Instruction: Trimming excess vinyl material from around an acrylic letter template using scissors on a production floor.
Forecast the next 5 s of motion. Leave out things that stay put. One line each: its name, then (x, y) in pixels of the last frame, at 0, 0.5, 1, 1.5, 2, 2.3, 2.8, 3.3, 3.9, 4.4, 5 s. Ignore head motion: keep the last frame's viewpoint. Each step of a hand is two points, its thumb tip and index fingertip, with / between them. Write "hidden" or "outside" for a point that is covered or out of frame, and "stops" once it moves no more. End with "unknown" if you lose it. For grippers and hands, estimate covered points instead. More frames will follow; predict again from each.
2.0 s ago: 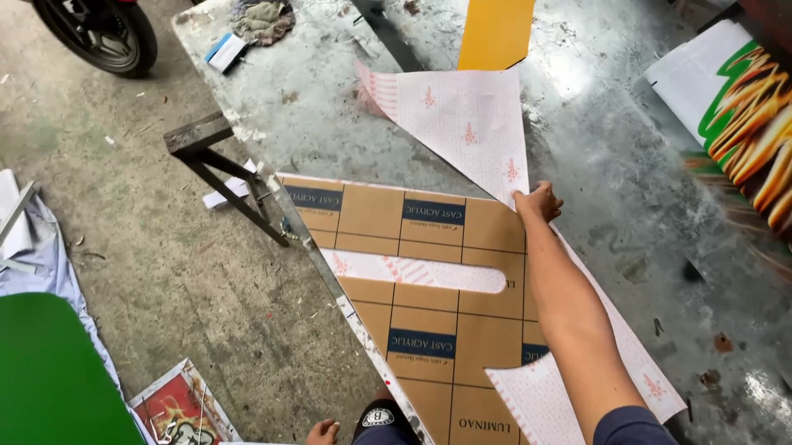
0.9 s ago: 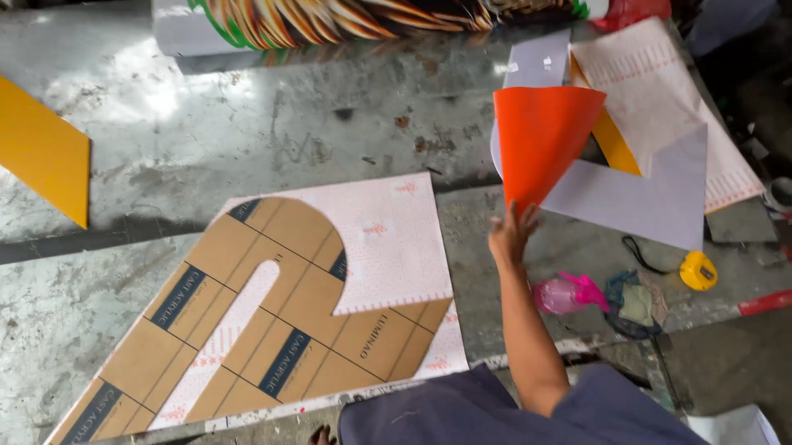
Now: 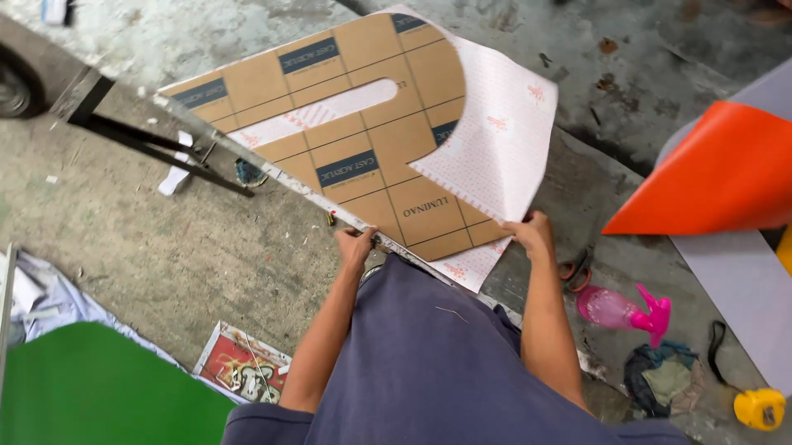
brown acrylic letter R on vinyl sheet: (390, 142) (390, 141) (397, 143) (408, 157) (408, 160) (390, 163) (416, 96) (426, 99) (431, 101) (425, 94) (423, 80)
left hand: (374, 226)/(352, 231) (394, 234)/(388, 245) (395, 231)/(399, 230) (369, 220)/(370, 233) (348, 196)/(345, 205) (322, 174)/(326, 173) (325, 90)/(319, 70) (284, 187)/(271, 171) (297, 183)/(288, 187) (292, 182)/(294, 190) (299, 178)/(298, 184)
right hand: (498, 224)/(520, 216) (501, 228)/(517, 212) (519, 225)/(534, 211) (504, 251)/(521, 241) (456, 290)/(476, 289) (384, 299)/(400, 304) (332, 213)/(343, 221) (474, 308)/(480, 311) (432, 160)/(450, 119) (413, 146)/(445, 85) (410, 139)/(440, 68)

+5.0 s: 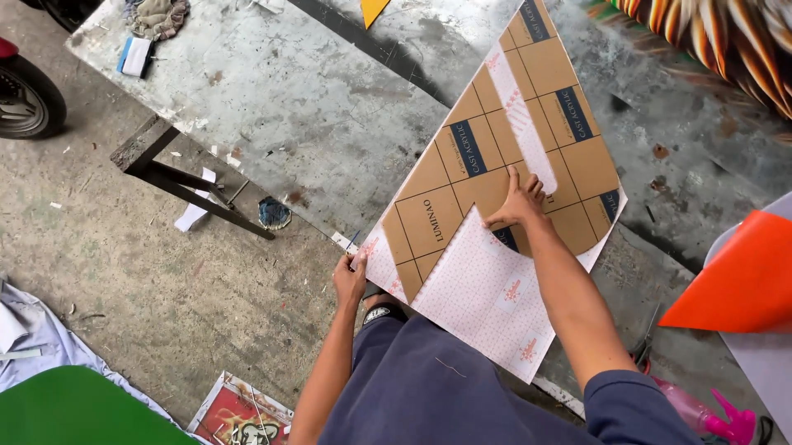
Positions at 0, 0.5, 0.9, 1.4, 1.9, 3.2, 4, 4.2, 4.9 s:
brown acrylic letter R on vinyl sheet: (501, 179) (501, 177) (499, 178) (500, 183) (499, 187) (497, 189) (497, 188) (496, 189) (486, 191)
left hand: (364, 254)/(360, 258) (364, 256)/(359, 260) (363, 258)/(353, 252) (386, 251)/(379, 225) stops

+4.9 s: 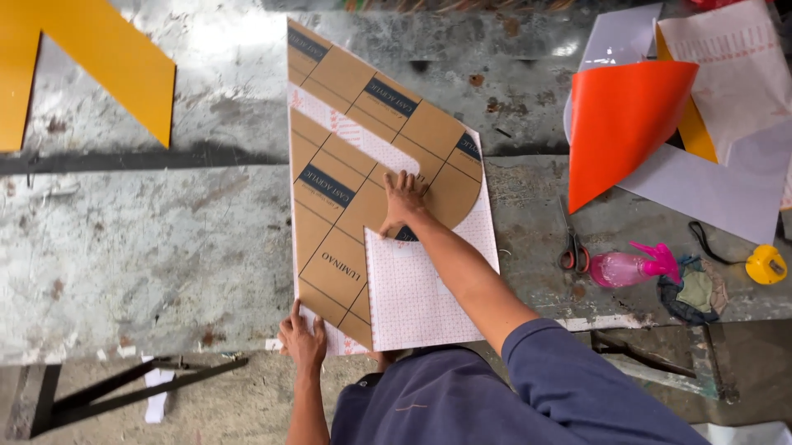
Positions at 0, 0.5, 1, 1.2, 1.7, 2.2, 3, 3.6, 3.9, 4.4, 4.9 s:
scissors with red and black handles: (573, 245) (573, 245) (573, 245) (573, 245) (573, 245) (573, 245) (573, 238) (538, 273) (420, 400) (389, 403) (387, 404)
left hand: (317, 319)/(297, 300) (315, 314)/(293, 293) (318, 309)/(290, 300) (317, 309)/(289, 301) (322, 306)/(294, 295) (321, 306)/(299, 299) (320, 310)/(302, 294) (360, 348)/(363, 340) (365, 344)/(370, 339) (373, 343)/(372, 342) (372, 343)/(370, 343)
right hand: (381, 237)/(385, 173) (380, 234)/(388, 172) (382, 236)/(388, 174) (382, 236)/(388, 175) (382, 233)/(388, 173) (392, 233)/(394, 177) (561, 254)/(562, 252) (536, 297)/(540, 283) (430, 420)/(427, 420) (382, 415)/(392, 421) (379, 416)/(387, 424)

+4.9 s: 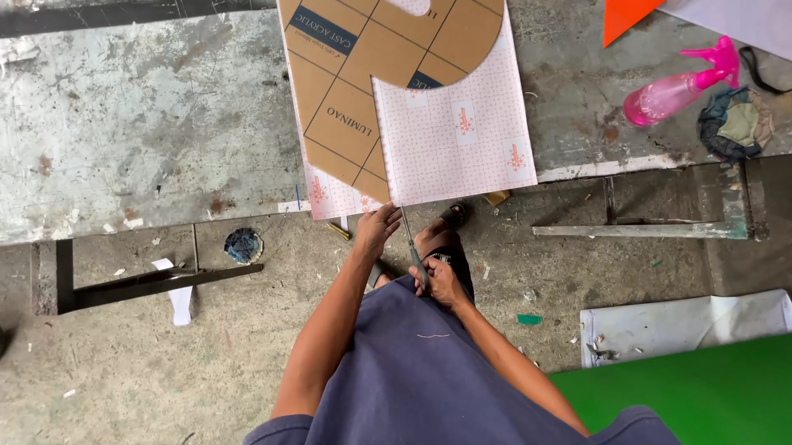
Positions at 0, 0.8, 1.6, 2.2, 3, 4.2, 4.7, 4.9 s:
scissors with red and black handles: (415, 255) (404, 233) (402, 234) (401, 225) (395, 191) (391, 149) stops
right hand: (407, 267)/(416, 276) (394, 248)/(401, 255) (392, 248)/(401, 258) (394, 241)/(399, 247) (392, 204)/(394, 212) (383, 161)/(393, 174) (386, 162)/(390, 170) (383, 160)/(389, 168)

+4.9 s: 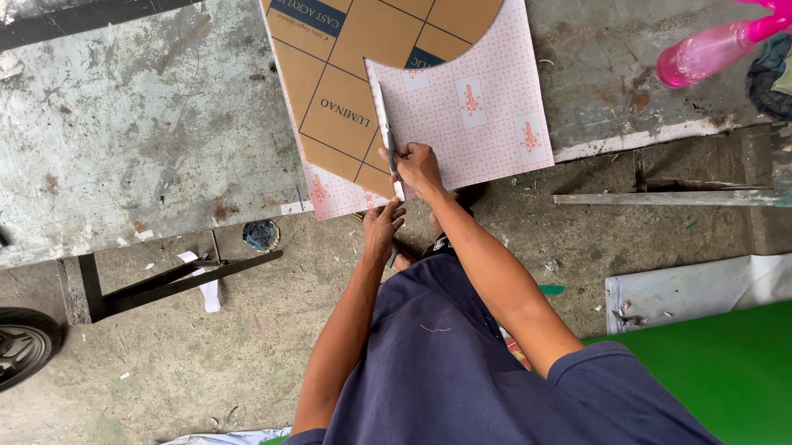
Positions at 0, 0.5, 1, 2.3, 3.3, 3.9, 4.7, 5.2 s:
brown acrylic letter R on vinyl sheet: (366, 36) (372, 29) (383, 4) outside outside outside outside outside
scissors with red and black handles: (390, 140) (391, 137) (559, 55) (596, 6) outside (583, 8) (568, 15) (560, 11)
left hand: (400, 197)/(397, 201) (400, 196)/(397, 202) (480, 229)/(467, 224) (547, 54)/(534, 58) (546, 50)/(538, 52) (539, 45)/(537, 49) (541, 37)/(545, 44) (545, 31)/(549, 38)
right hand: (384, 154)/(390, 162) (384, 154)/(389, 161) (585, 80)/(577, 66) (615, 9)/(618, 5) (613, 1)/outside (604, 11)/(609, 5) (584, 20)/(591, 11) (572, 19)/(580, 14)

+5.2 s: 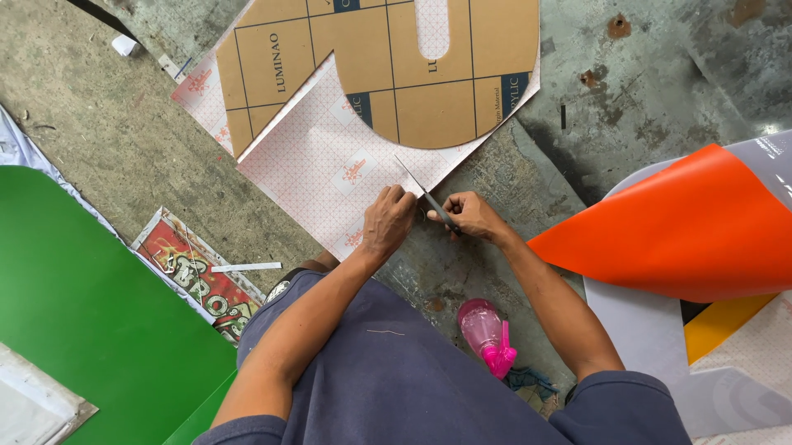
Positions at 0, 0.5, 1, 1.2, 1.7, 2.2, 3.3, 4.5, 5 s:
scissors with red and black handles: (434, 203) (429, 198) (421, 185) (423, 189) (431, 184) (428, 183) (416, 180) (384, 149) (369, 135)
left hand: (413, 200)/(408, 206) (411, 203)/(407, 207) (411, 206)/(405, 199) (409, 215)/(382, 165) (393, 203)/(386, 171) (394, 204)/(387, 172) (392, 204)/(387, 173) stops
right hand: (429, 216)/(443, 220) (425, 210)/(441, 213) (423, 196)/(435, 202) (418, 199)/(434, 205) (428, 196)/(445, 201) (427, 195)/(442, 202) (410, 192)/(425, 196) (383, 158)/(394, 164) (361, 141)/(380, 146)

